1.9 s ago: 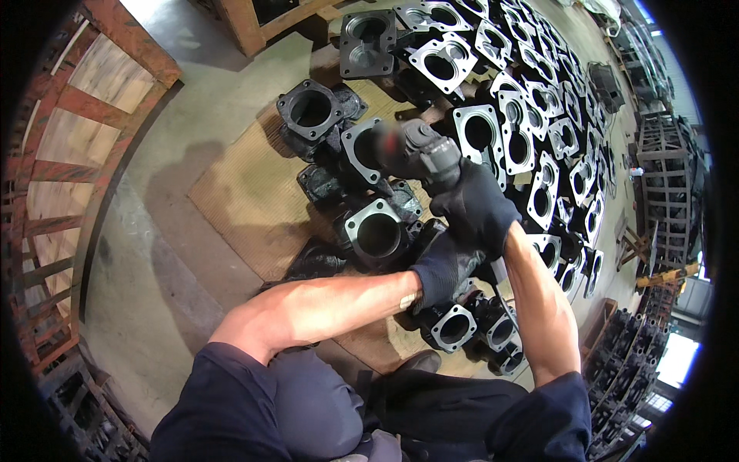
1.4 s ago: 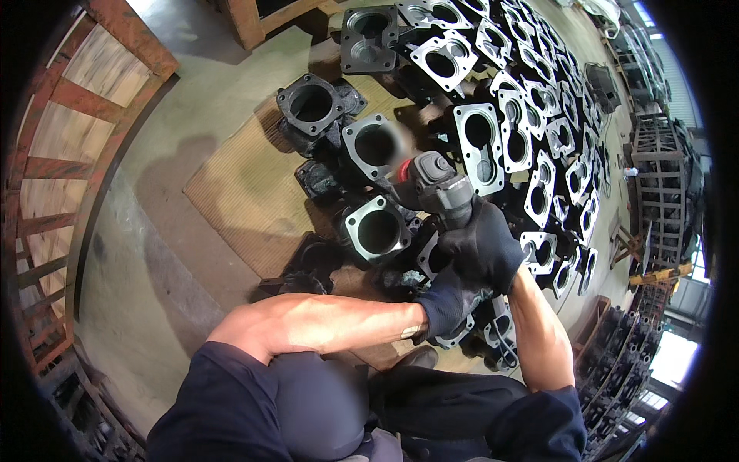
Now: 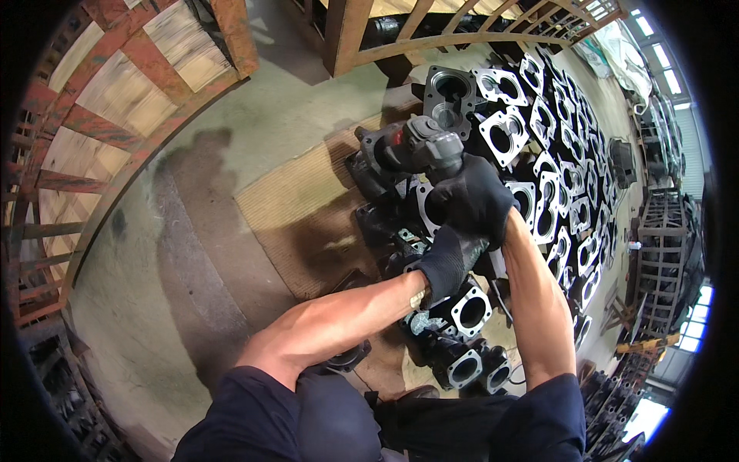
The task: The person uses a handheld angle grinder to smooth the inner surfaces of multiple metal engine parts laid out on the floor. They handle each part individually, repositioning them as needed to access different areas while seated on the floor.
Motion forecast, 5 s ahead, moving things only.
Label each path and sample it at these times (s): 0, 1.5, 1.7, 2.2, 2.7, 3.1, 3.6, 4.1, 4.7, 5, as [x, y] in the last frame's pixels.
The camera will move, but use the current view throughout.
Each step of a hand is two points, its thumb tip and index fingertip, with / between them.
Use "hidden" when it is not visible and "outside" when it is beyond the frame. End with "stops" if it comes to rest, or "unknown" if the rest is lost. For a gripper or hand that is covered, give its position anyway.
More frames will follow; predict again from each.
grey angle grinder: [443, 169] [414, 188] [421, 179] [430, 207] [417, 185] [444, 207] [452, 212] [461, 192] [459, 189] [455, 217]
left hand: [484, 233]/[487, 228] [464, 257]/[469, 254] [468, 252]/[471, 250] [477, 275]/[479, 269] [460, 263]/[462, 260] [481, 282]/[484, 273] [488, 286]/[486, 278] [497, 262]/[500, 253] [493, 264]/[497, 254] [488, 291]/[489, 278]
right hand: [438, 191]/[442, 182] [420, 218]/[419, 198] [423, 217]/[421, 195] [428, 237]/[434, 210] [418, 216]/[420, 198] [442, 237]/[449, 213] [446, 241]/[450, 217] [453, 219]/[453, 202] [453, 216]/[456, 199] [447, 247]/[449, 225]

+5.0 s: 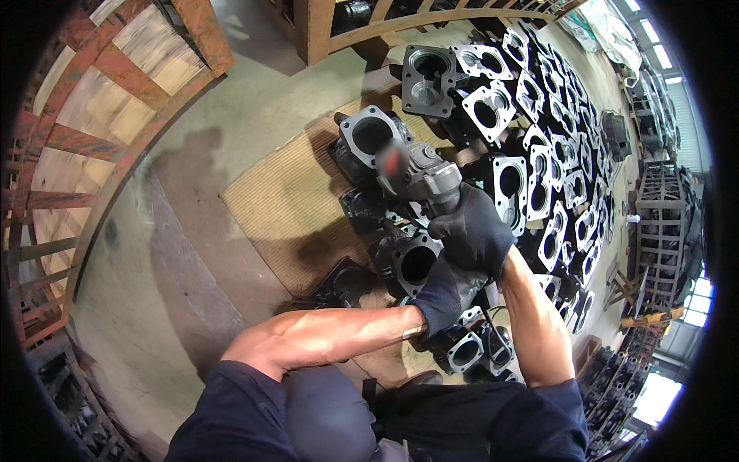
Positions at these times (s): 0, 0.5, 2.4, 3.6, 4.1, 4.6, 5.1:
grey angle grinder: [443, 196] [449, 183] [447, 172] [463, 278] [436, 339] [394, 312] [393, 316]
left hand: [484, 272]/[484, 258] [490, 258]/[491, 242] [478, 251]/[481, 247] [509, 324]/[492, 298] [484, 386]/[479, 363] [460, 367]/[454, 345] [460, 364]/[453, 342]
right hand: [437, 228]/[438, 206] [441, 213]/[445, 194] [445, 202]/[447, 191] [467, 324]/[459, 291] [430, 374]/[428, 344] [396, 347]/[395, 316] [390, 352]/[389, 322]

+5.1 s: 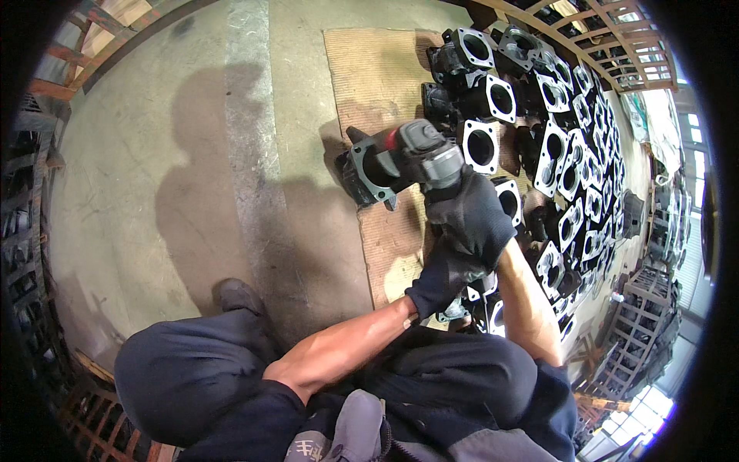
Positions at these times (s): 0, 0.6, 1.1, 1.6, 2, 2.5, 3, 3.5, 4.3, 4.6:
grey angle grinder: [443, 178] [435, 187] [420, 191] [427, 195] [420, 196] [430, 204] [419, 185] [443, 231] [442, 235] [441, 238]
left hand: [486, 270]/[483, 244] [485, 268]/[483, 243] [479, 272]/[478, 258] [480, 270]/[481, 256] [482, 269]/[482, 264] [485, 281]/[485, 268] [480, 269]/[477, 259] [487, 307]/[487, 293] [483, 307]/[481, 297] [479, 312]/[477, 300]
right hand: [431, 210]/[437, 182] [432, 213]/[439, 182] [419, 218]/[425, 185] [421, 225]/[428, 189] [416, 227]/[423, 190] [428, 233]/[435, 200] [417, 220]/[428, 187] [435, 258]/[448, 221] [434, 266]/[445, 230] [431, 270]/[443, 234]

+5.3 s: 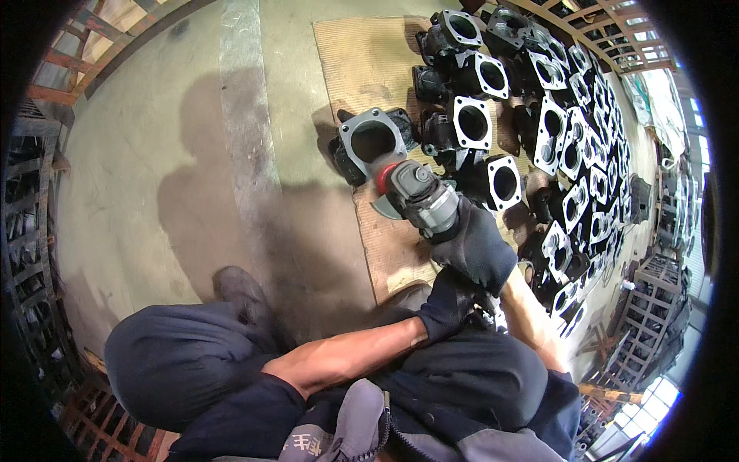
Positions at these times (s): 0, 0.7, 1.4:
grey angle grinder: [440, 221] [460, 195] [435, 146]
left hand: [489, 293]/[486, 279] [494, 277]/[494, 260] [488, 226]/[488, 218]
right hand: [439, 249]/[440, 209] [448, 222]/[454, 190] [431, 174]/[434, 154]

